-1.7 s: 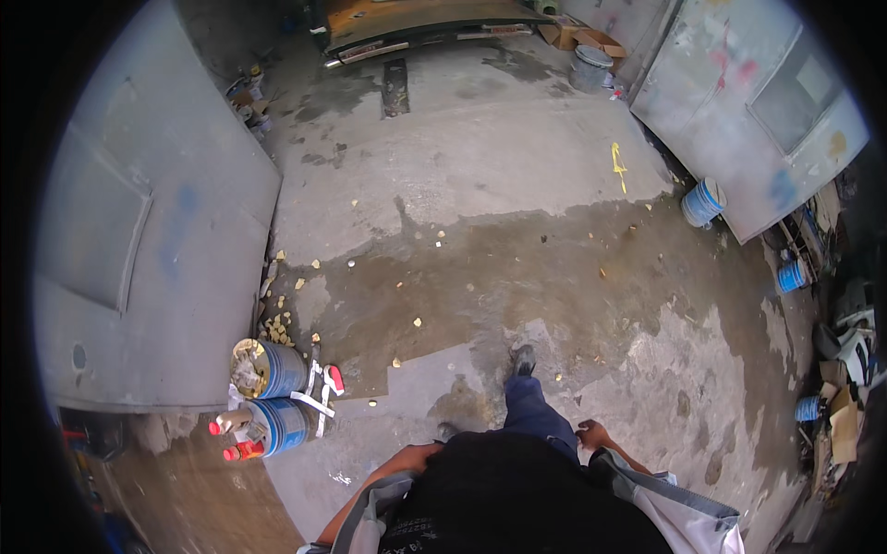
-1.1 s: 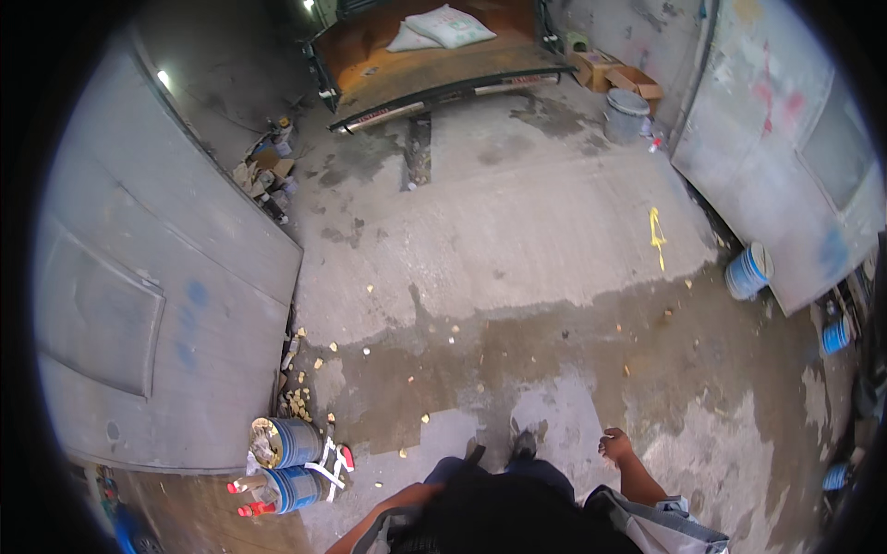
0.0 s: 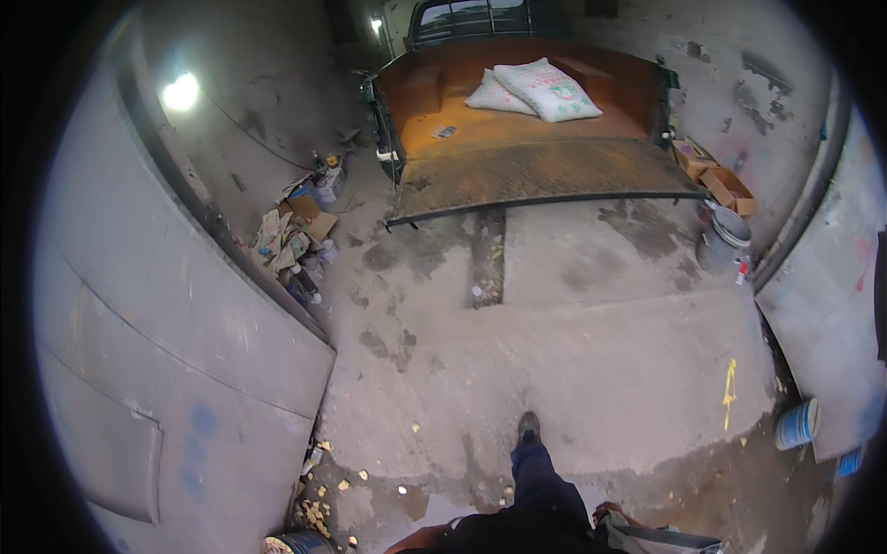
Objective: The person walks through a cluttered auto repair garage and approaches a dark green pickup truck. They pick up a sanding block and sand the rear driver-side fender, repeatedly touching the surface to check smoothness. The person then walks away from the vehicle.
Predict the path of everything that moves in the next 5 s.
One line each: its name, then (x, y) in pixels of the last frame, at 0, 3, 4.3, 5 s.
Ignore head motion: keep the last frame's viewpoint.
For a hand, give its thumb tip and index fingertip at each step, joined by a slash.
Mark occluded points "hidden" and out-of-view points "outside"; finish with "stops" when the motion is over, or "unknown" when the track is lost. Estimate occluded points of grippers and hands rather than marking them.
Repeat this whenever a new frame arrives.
left hand: (454, 536)/(459, 528) (264, 82)/(260, 87) unknown
right hand: (590, 514)/(590, 511) (339, 171)/(343, 172) (387, 142)/(389, 143) (395, 107)/(399, 110)

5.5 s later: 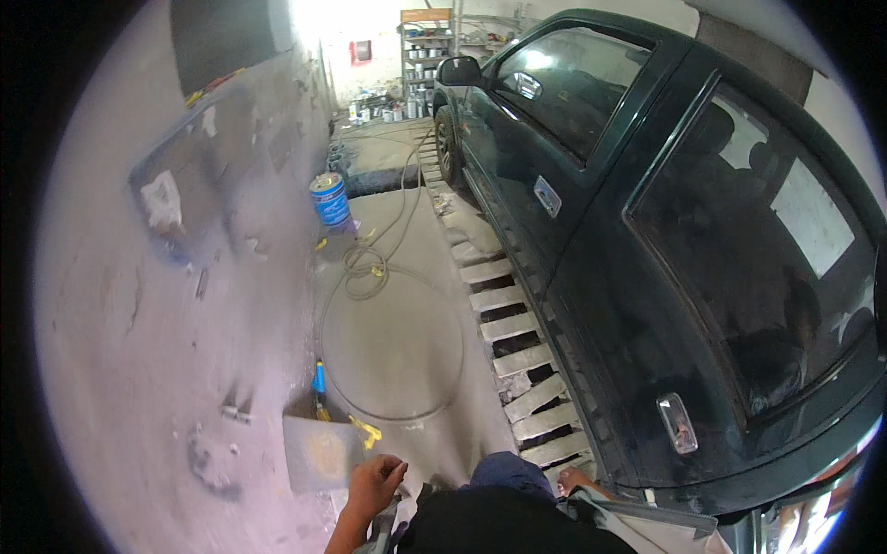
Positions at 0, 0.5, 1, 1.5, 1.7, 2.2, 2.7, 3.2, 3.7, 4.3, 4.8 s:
left hand: (405, 469)/(400, 468) (399, 329)/(397, 330) (371, 230)/(372, 233) (365, 172)/(367, 173) (366, 155)/(366, 158) (367, 138)/(364, 141) (360, 111)/(361, 114) (372, 103)/(369, 104) (376, 97)/(376, 99) (390, 81)/(389, 82) (403, 76)/(402, 77)
right hand: (554, 482)/(553, 477) (530, 396)/(529, 394) (497, 311)/(498, 313) (466, 264)/(469, 269) (462, 255)/(466, 259) (435, 162)/(437, 164) (434, 187)/(436, 190) (432, 172)/(434, 174) (418, 132)/(421, 135) (411, 122)/(413, 127) (435, 98)/(439, 102)

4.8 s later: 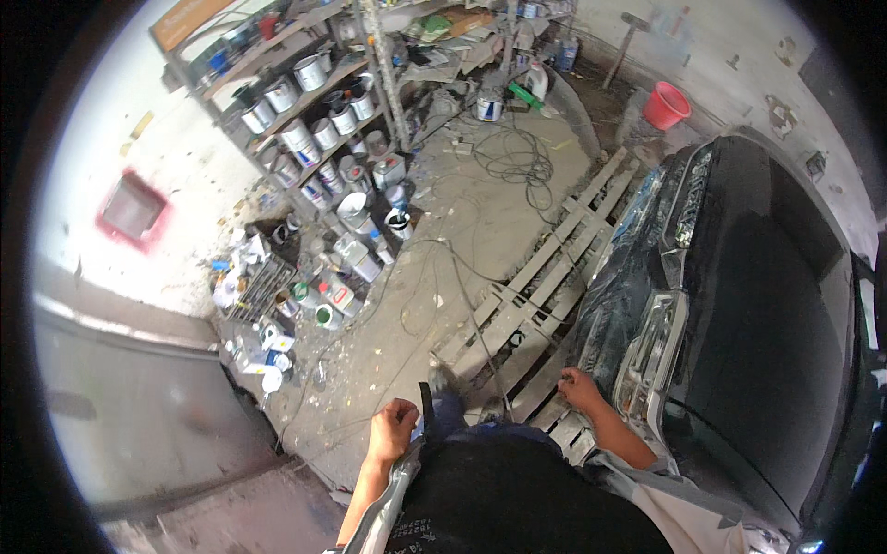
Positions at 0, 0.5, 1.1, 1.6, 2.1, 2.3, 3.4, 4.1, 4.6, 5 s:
left hand: (415, 412)/(413, 411) (434, 278)/(433, 279) (509, 180)/(505, 185) (529, 132)/(526, 143) (536, 95)/(531, 104) (547, 90)/(541, 98) (624, 77)/(618, 81) (648, 79)/(644, 82) (687, 88)/(680, 89) (710, 104)/(706, 109)
right hand: (560, 386)/(564, 374) (566, 371)/(564, 373) (586, 267)/(587, 268) (595, 212)/(594, 215) (591, 191)/(593, 198) (589, 198)/(592, 205) (653, 167)/(652, 169) (682, 125)/(684, 133) (713, 119)/(716, 126) (698, 119)/(699, 128)

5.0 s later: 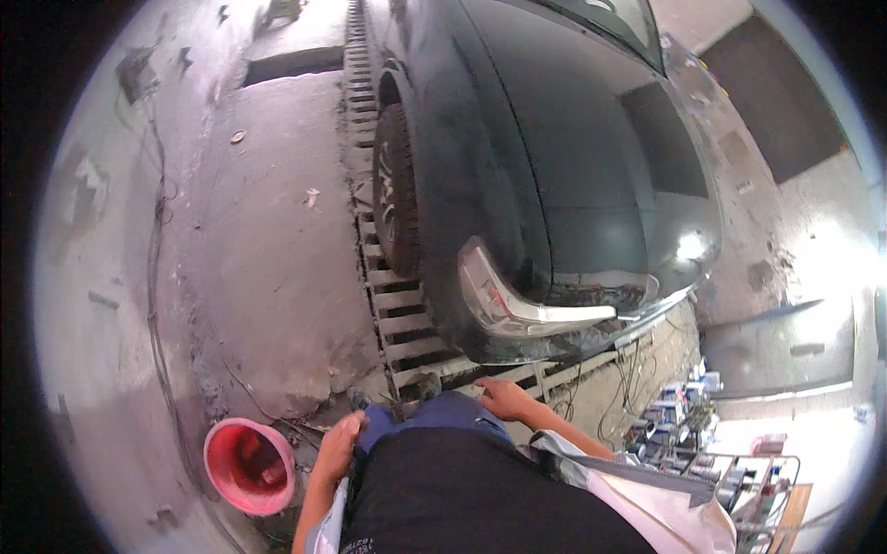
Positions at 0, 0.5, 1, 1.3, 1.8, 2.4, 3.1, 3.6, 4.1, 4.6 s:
left hand: (359, 422)/(364, 416) (512, 252)/(476, 219) (490, 136)/(450, 124) (513, 206)/(472, 176) (503, 207)/(468, 179) (472, 140)/(446, 128) (515, 215)/(472, 183) (517, 232)/(477, 202) (477, 89)/(438, 84) (476, 226)/(454, 191)
right hand: (480, 397)/(479, 381) (511, 466)/(515, 457) (531, 463)/(533, 457) (525, 471)/(525, 465) (506, 479)/(507, 474) (507, 489)/(503, 482) (531, 477)/(531, 470) (530, 478)/(530, 472) (510, 516)/(510, 513) (518, 497)/(520, 493)

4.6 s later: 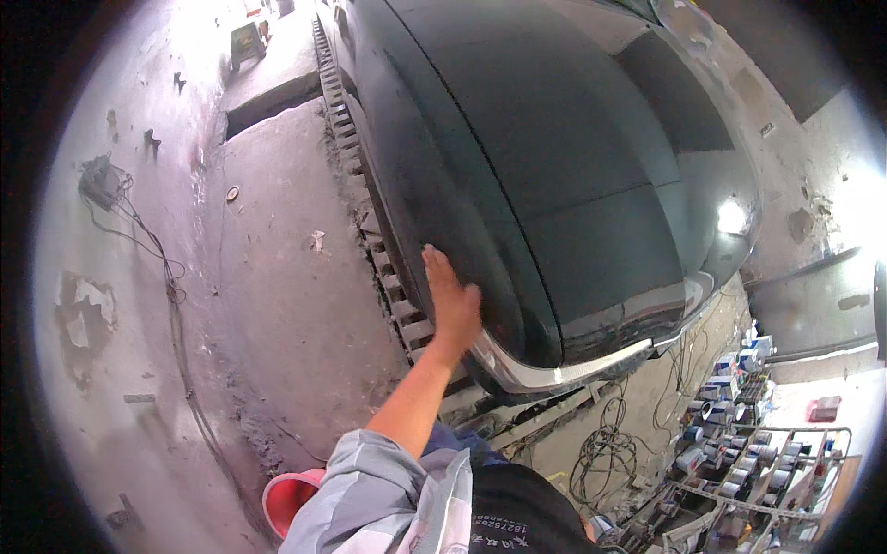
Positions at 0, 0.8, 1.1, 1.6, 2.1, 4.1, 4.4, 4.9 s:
left hand: (471, 282)/(437, 245) (483, 200)/(451, 143) (537, 335)/(545, 282) (486, 201)/(462, 141) (456, 144)/(409, 127) (255, 403)/(260, 406) (242, 363)/(244, 368) (207, 267)/(210, 283)
right hand: (566, 519)/(569, 514) (562, 517)/(566, 512) (574, 497)/(580, 490) (562, 522)/(566, 514) (562, 486)/(570, 476) (408, 189)/(403, 169) (336, 205)/(342, 193) (291, 163)/(301, 160)

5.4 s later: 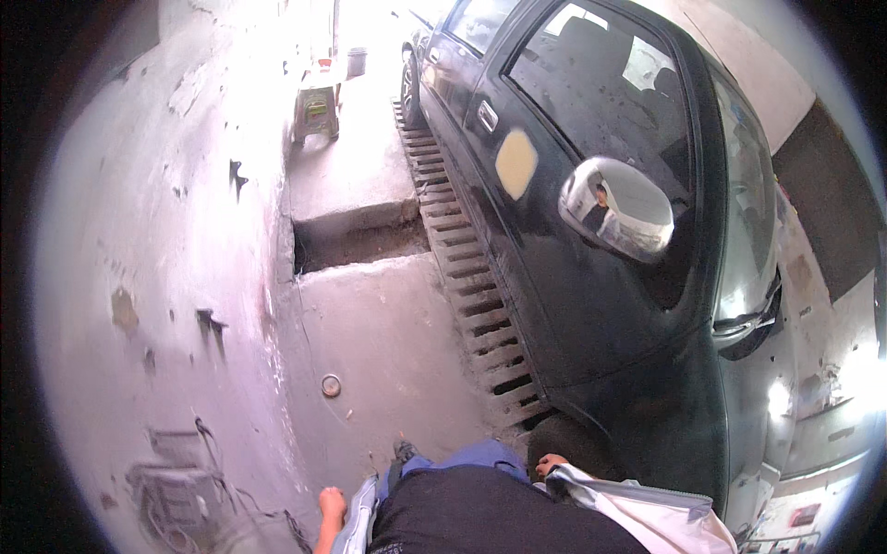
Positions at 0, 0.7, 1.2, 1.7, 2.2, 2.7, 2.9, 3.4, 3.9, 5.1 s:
left hand: (340, 488)/(340, 492) (292, 357)/(292, 360) (292, 285)/(292, 293) (307, 198)/(305, 203) (305, 145)/(305, 146) (312, 118)/(311, 121) (322, 102)/(320, 106) (338, 87)/(335, 93) (339, 85)/(337, 90) (348, 66)/(350, 67)
right hand: (536, 467)/(538, 467) (459, 331)/(462, 335) (413, 248)/(415, 251) (396, 220)/(401, 224) (392, 111)/(395, 112) (399, 135)/(402, 140) (394, 123)/(396, 128) (406, 83)/(408, 85) (402, 70)/(404, 73) (387, 58)/(389, 61)

